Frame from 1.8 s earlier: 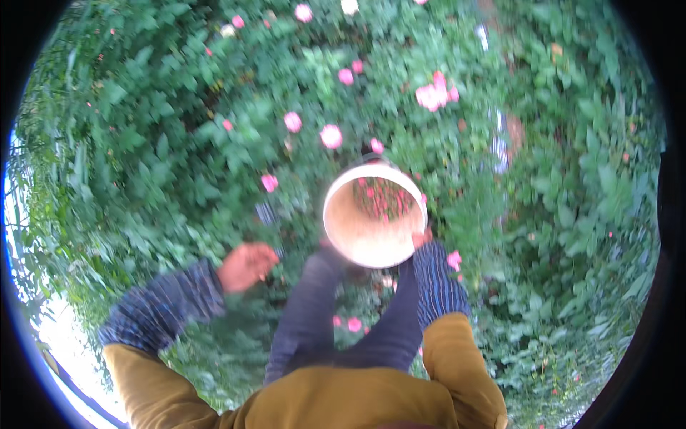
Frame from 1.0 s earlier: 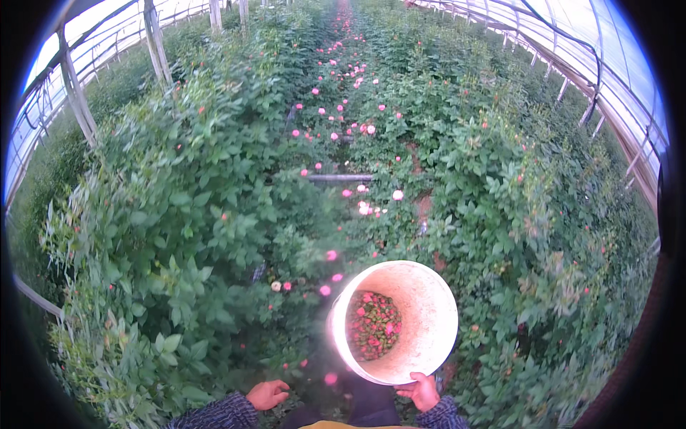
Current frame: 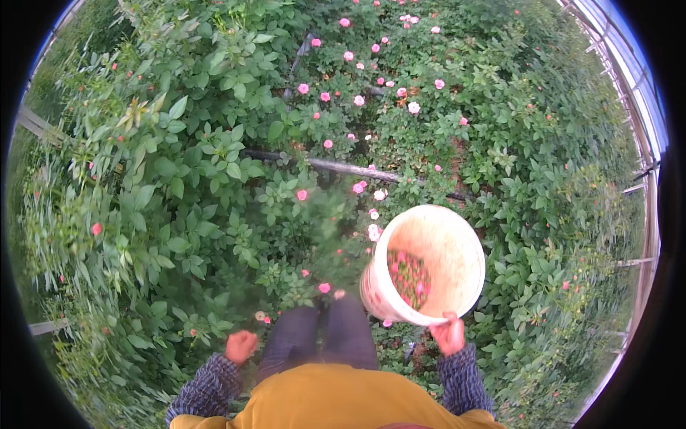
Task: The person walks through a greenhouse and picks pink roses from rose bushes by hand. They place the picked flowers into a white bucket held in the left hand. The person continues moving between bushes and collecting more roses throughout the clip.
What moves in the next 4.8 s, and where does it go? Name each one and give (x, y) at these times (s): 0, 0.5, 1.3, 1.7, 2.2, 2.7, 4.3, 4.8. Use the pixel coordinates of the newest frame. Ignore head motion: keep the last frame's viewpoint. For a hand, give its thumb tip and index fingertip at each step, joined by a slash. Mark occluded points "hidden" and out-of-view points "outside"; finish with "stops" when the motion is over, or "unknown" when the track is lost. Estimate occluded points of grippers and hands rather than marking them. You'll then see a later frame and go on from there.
white plastic bucket: (426, 265) (393, 103) (370, 136) stops
left hand: (254, 335)/(255, 345) (275, 334)/(278, 336) (104, 258)/(96, 264) (90, 279)/(102, 277) (130, 367)/(127, 361) (111, 331)/(107, 336) (146, 326)/(135, 319) (149, 340)/(167, 345)
right hand: (447, 313)/(442, 313) (414, 132)/(409, 134) (319, 152)/(318, 157) (137, 113)/(132, 119) (127, 142)/(131, 148) (139, 116)/(144, 127) (90, 345)/(86, 348) (89, 318)/(86, 320)

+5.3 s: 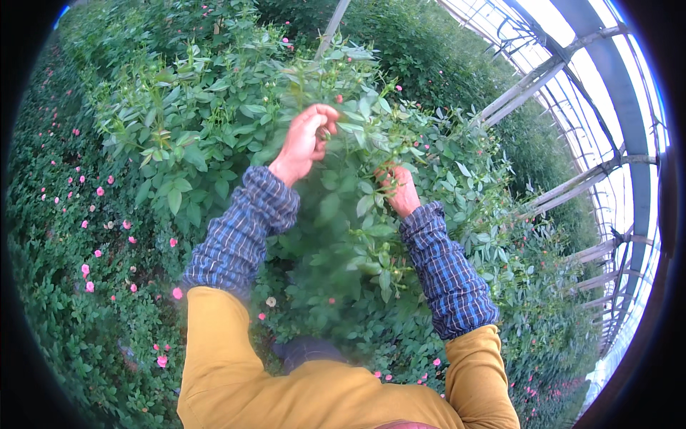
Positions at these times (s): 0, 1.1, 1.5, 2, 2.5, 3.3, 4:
handful of rose buds: (323, 133) (284, 114) (270, 108) (218, 152) (344, 276) hidden hidden
handful of rose buds: hidden (419, 243) (449, 270) (479, 297) (501, 319) hidden hidden
left hand: (324, 119)/(333, 117) (310, 87)/(302, 86) (287, 74)/(300, 83) (229, 110)/(238, 117) (361, 254)/(363, 257) (510, 304)/(517, 300) (502, 314)/(516, 311)
right hand: (379, 175)/(378, 173) (425, 231)/(415, 228) (478, 228)/(477, 216) (474, 215)/(481, 211) (511, 310)/(510, 308) (491, 359)/(488, 356) (535, 300)/(541, 294)

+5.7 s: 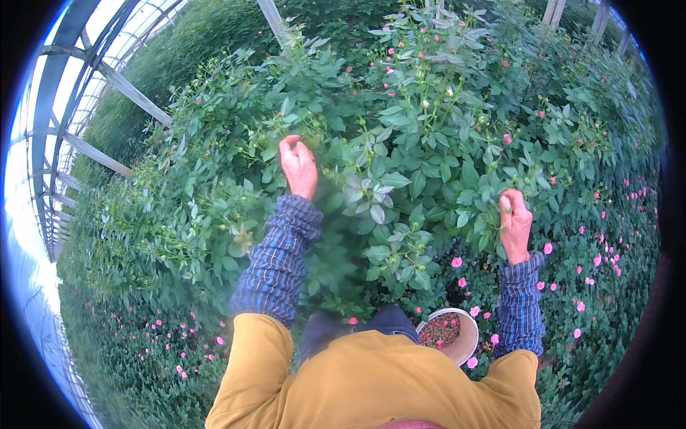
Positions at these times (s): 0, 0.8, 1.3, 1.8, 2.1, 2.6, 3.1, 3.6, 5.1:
handful of rose buds: hidden hidden hidden hidden (315, 257) (256, 262) (216, 264) (217, 257) hidden
handful of rose buds: hidden (513, 263) (502, 270) (415, 299) hidden hidden hidden (227, 286) hidden
left hand: (302, 143)/(301, 137) (334, 151)/(338, 144) (336, 144)/(337, 132) (335, 140)/(341, 151) (311, 235)/(313, 232) (291, 289)/(295, 278) (207, 250)/(201, 237) (208, 245)/(200, 234) (214, 263)/(204, 255)
right hand: (504, 197)/(505, 195) (526, 241)/(516, 245) (515, 249)/(506, 255) (412, 279)/(401, 278) (286, 197)/(281, 180) (299, 137)/(299, 124) (316, 154)/(323, 156) (216, 261)/(223, 268) (215, 149)/(214, 147)

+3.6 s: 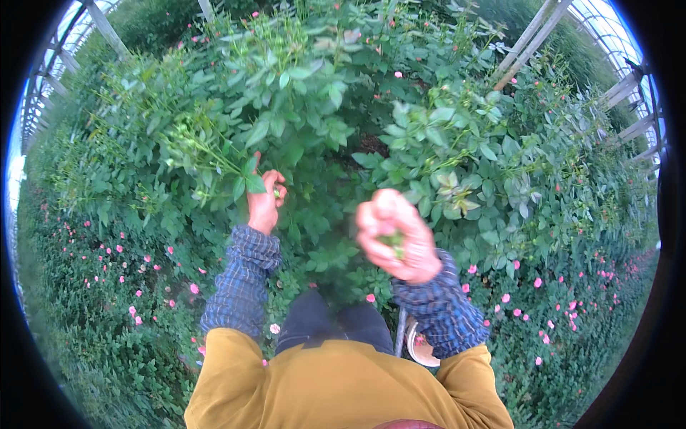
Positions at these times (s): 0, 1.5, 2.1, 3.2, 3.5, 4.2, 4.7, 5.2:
handful of rose buds: (277, 193) hidden (264, 138) hidden hidden hidden (215, 47) hidden
handful of rose buds: (393, 243) hidden hidden hidden hidden hidden (374, 90) (385, 102)
left hand: (276, 173)/(258, 156) (276, 200)/(260, 185) (256, 122)/(240, 120) (248, 7)/(248, 7) (280, 37)/(282, 30) (275, 33)/(274, 32) (213, 37)/(216, 33) (212, 36)/(211, 33)
right hand: (390, 204)/(387, 216) (320, 65)/(317, 62) (336, 74)/(330, 69) (344, 78)/(342, 75) (352, 83)/(352, 81) (353, 84)/(352, 83) (361, 81)/(358, 86) (401, 98)/(399, 101)

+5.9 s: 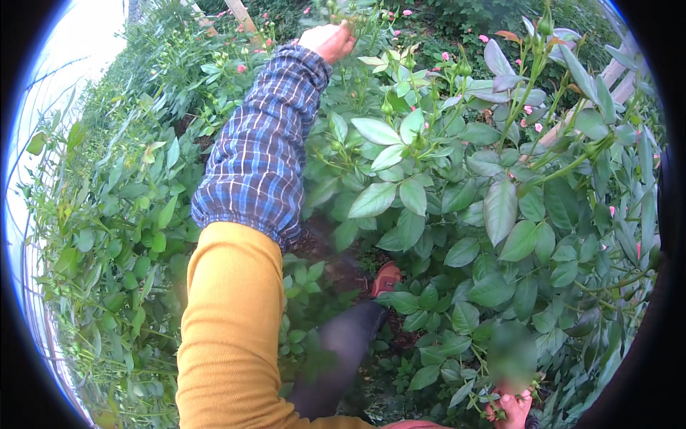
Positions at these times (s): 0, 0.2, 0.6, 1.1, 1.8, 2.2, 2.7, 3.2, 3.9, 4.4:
handful of rose buds: hidden hidden hidden hidden (243, 116) (340, 236) hidden hidden hidden (509, 288)
handful of rose buds: (499, 411) (492, 415) (490, 416) (492, 416) outside outside (566, 369) (593, 307) (606, 243) (605, 177)
left hand: (350, 42)/(345, 32) (339, 37)/(331, 42) (266, 40)/(264, 41) (235, 75)/(225, 71) (240, 87)/(242, 95) (448, 61)/(461, 97) (564, 169)/(556, 117) (546, 137)/(514, 102) (536, 178)/(532, 196) (569, 203)/(551, 267)
right hand: (500, 399)/(501, 409) (498, 401)/(499, 411) (497, 402)/(498, 416) (495, 400)/(498, 411) outside (624, 303)/(635, 276) (618, 269)/(623, 262) (614, 282)/(609, 276) (608, 125)/(611, 113) (628, 137)/(623, 142)

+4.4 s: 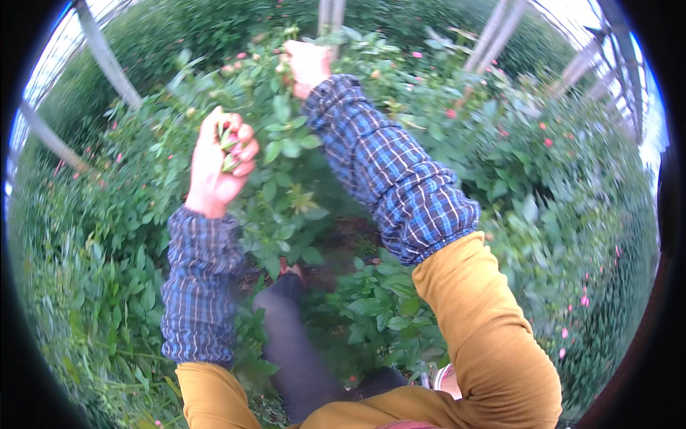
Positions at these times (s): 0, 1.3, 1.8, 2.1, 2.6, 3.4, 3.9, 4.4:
handful of rose buds: (228, 148) hidden hidden hidden (336, 230) (584, 3) (533, 404) (516, 420)
handful of rose buds: (286, 71) hidden (453, 190) (414, 123) (413, 105) (402, 18) (515, 380) (509, 412)
left hand: (219, 107)/(230, 127) (445, 117)/(444, 109) (440, 108)/(426, 111) (415, 154)/(417, 148) (320, 205)/(337, 199) unknown
right hand: (282, 43)/(280, 48) (445, 155)/(449, 169) (439, 151)/(439, 182) (407, 91)/(395, 93) (389, 68)/(395, 61) outside unknown

